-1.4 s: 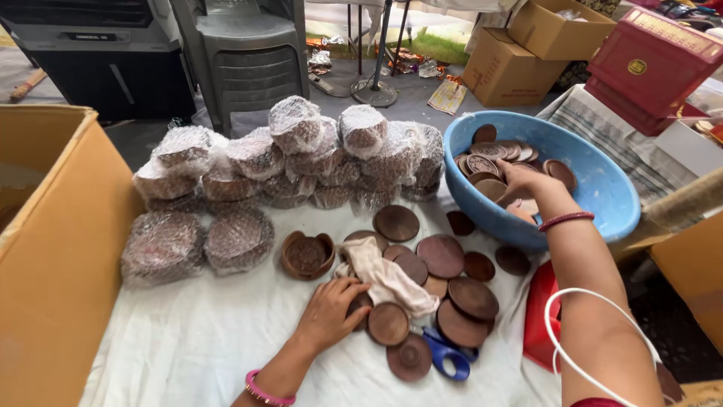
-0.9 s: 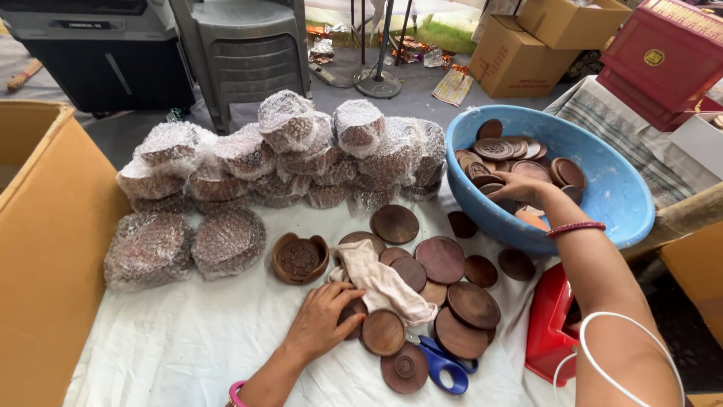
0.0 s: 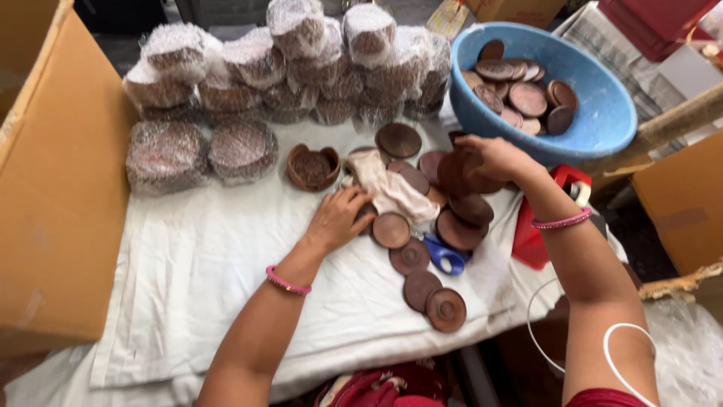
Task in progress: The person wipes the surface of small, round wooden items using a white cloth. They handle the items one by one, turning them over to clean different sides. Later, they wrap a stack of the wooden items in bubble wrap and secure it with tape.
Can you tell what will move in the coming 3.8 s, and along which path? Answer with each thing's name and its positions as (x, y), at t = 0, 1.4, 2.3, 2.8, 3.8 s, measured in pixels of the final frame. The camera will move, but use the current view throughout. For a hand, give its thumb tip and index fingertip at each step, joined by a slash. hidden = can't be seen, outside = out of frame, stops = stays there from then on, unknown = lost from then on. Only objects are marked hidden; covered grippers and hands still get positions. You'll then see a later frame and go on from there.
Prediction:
white cloth: (390, 189) (390, 189) (266, 197) (332, 240) (290, 193)
small round wooden coaster: (445, 309) (368, 193) (310, 194) (283, 194) (288, 182)
bunch of dark wooden coasters: (467, 175) (447, 197) stops
left hand: (370, 218)/(369, 195) (350, 165)/(371, 157) (256, 180)/(282, 162) (264, 184)/(273, 165) (250, 181)/(279, 161)
right hand: (470, 182)/(455, 148) (389, 192)/(381, 172) (278, 220)/(274, 193) (327, 218)/(327, 213) (278, 222)/(274, 185)

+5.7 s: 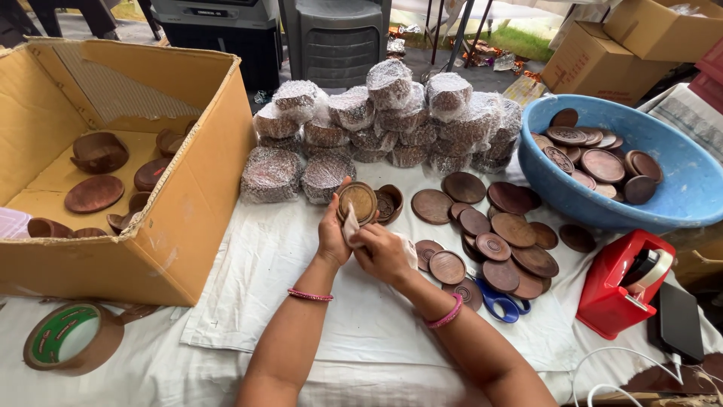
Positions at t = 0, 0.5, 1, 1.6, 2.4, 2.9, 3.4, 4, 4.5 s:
white cloth: (364, 232) (378, 219) (389, 198) (387, 218) (388, 207) (389, 201) (390, 204) (394, 204) (392, 210)
small round wooden coaster: (357, 203) (372, 221) (373, 213) (377, 212) (372, 213) (372, 215) (378, 219) (375, 217) (368, 211)
left hand: (334, 194)/(350, 178) (363, 202)/(383, 190) (356, 200)/(376, 186) (355, 202)/(379, 191) (352, 199)/(372, 187) (357, 201)/(379, 190) (361, 205)/(385, 197) (355, 203)/(378, 198) (346, 204)/(369, 196)
right hand: (358, 247)/(356, 237) (383, 216)/(389, 207) (389, 219)/(385, 194) (370, 229)/(366, 214) (385, 217)/(386, 198) (380, 218)/(376, 201) (385, 216)/(381, 200) (392, 219)/(388, 202) (384, 227)/(381, 214)

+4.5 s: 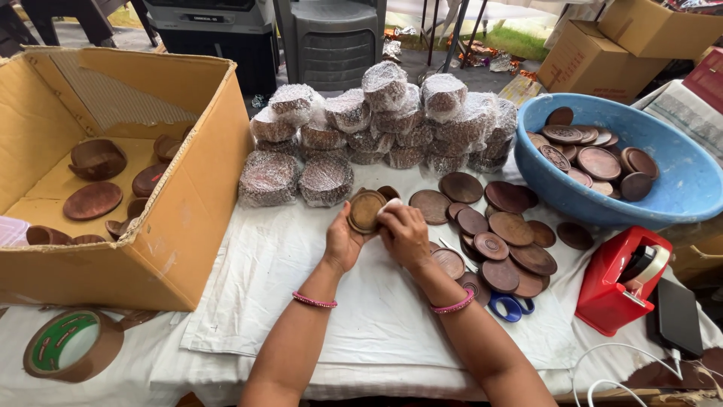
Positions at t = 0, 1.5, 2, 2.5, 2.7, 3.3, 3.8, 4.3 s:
white cloth: (390, 209) (387, 214) (389, 220) (373, 215) (391, 205) (377, 222) (369, 224) (385, 212)
left hand: (344, 205)/(366, 196) (346, 206)/(367, 198) (348, 206)/(366, 201) (349, 205)/(381, 205) (362, 209)/(382, 201) (351, 205)/(368, 192) (349, 205)/(378, 204) (368, 208)/(385, 199)
right hand: (382, 227)/(379, 214) (379, 237)/(376, 232) (371, 243)/(367, 237) (375, 233)/(369, 220) (385, 218)/(384, 208) (377, 229)/(375, 217) (372, 235)/(365, 223) (383, 221)/(381, 211)

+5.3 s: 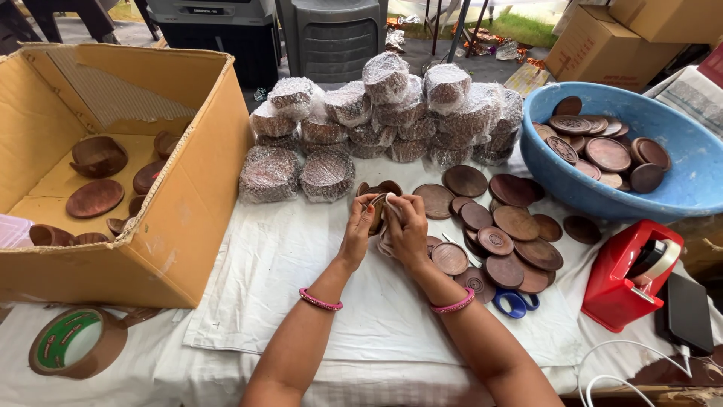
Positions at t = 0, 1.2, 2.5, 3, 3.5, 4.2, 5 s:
white cloth: (389, 224) (387, 222) (389, 215) (389, 205) (390, 207) (392, 232) (367, 210)
small round wooden coaster: (375, 213) (374, 215) (369, 205) (375, 215) (375, 211) (376, 208) (363, 203)
left hand: (369, 206)/(379, 198) (367, 204)/(384, 194) (344, 197)/(367, 186) (363, 204)/(381, 197) (359, 202)/(378, 197) (359, 200)/(365, 189) (335, 196)/(364, 185)
right hand: (386, 209)/(388, 198) (385, 216)/(386, 201) (384, 213)/(386, 201) (387, 211)/(387, 196) (384, 215)/(384, 201) (385, 209)/(390, 196) (361, 240)/(350, 225)

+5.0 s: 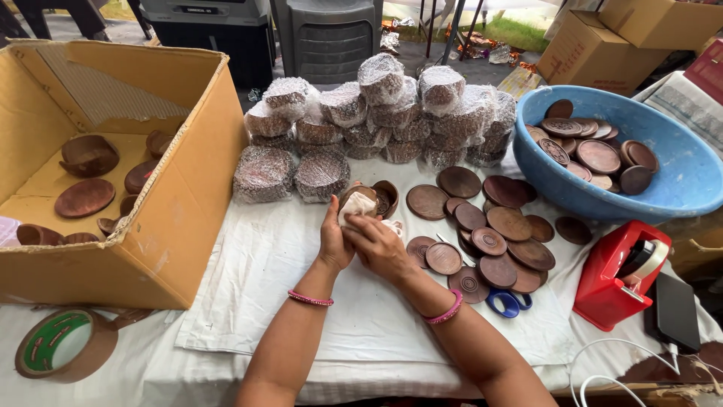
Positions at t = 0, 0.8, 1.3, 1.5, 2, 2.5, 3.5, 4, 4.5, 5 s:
white cloth: (363, 209) (376, 192) (376, 195) (365, 201) (374, 198) (380, 197) (354, 207) (358, 200) (353, 214) (376, 189)
small round wooden coaster: (359, 202) (359, 212) (357, 212) (360, 209) (360, 218) (362, 216) (359, 203) (355, 202) (350, 200) hidden
left hand: (331, 195)/(360, 184) (345, 199)/(368, 191) (337, 199)/(362, 191) (340, 200)/(369, 194) (348, 205)/(372, 200) (345, 202)/(369, 199) (326, 199)/(361, 195) (322, 198)/(359, 189) (321, 198)/(346, 184) (337, 198)/(372, 189)
right hand: (357, 239)/(345, 224) (368, 221)/(365, 194) (370, 221)/(366, 205) (362, 231)/(351, 218) (365, 224)/(359, 207) (375, 219)/(374, 203) (353, 236)/(341, 215) (355, 232)/(344, 202) (357, 244)/(341, 221) (360, 221)/(357, 194)

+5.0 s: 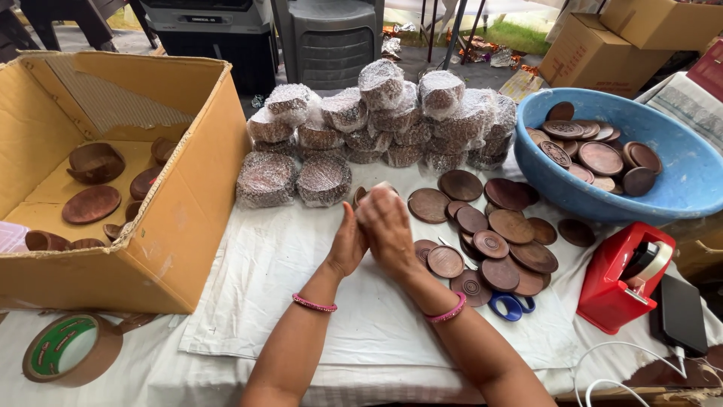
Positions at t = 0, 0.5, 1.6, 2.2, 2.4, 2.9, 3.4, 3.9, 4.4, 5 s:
white cloth: (381, 193) (380, 200) (368, 205) (361, 207) (364, 221) (398, 237) (392, 194) (377, 196) (388, 208) (377, 247)
small round wooden coaster: hidden hidden (358, 222) (355, 215) (355, 213) (385, 219) (399, 184) (389, 196) (380, 206) (371, 205)
left hand: (343, 202)/(377, 194) (339, 204)/(372, 192) (341, 204)/(372, 197) (347, 210)/(368, 192) (328, 202)/(347, 192) (389, 224)/(400, 216) (384, 171)/(394, 161) (355, 197)/(384, 189) (371, 200)/(391, 193) (352, 195)/(375, 183)
right hand: (366, 225)/(363, 199) (359, 231)/(353, 206) (356, 236)/(363, 199) (356, 244)/(350, 217) (363, 248)/(351, 232) (397, 206)/(402, 190) (385, 212)/(390, 191) (357, 229)/(364, 195) (394, 181)/(402, 181) (378, 229)/(377, 219)

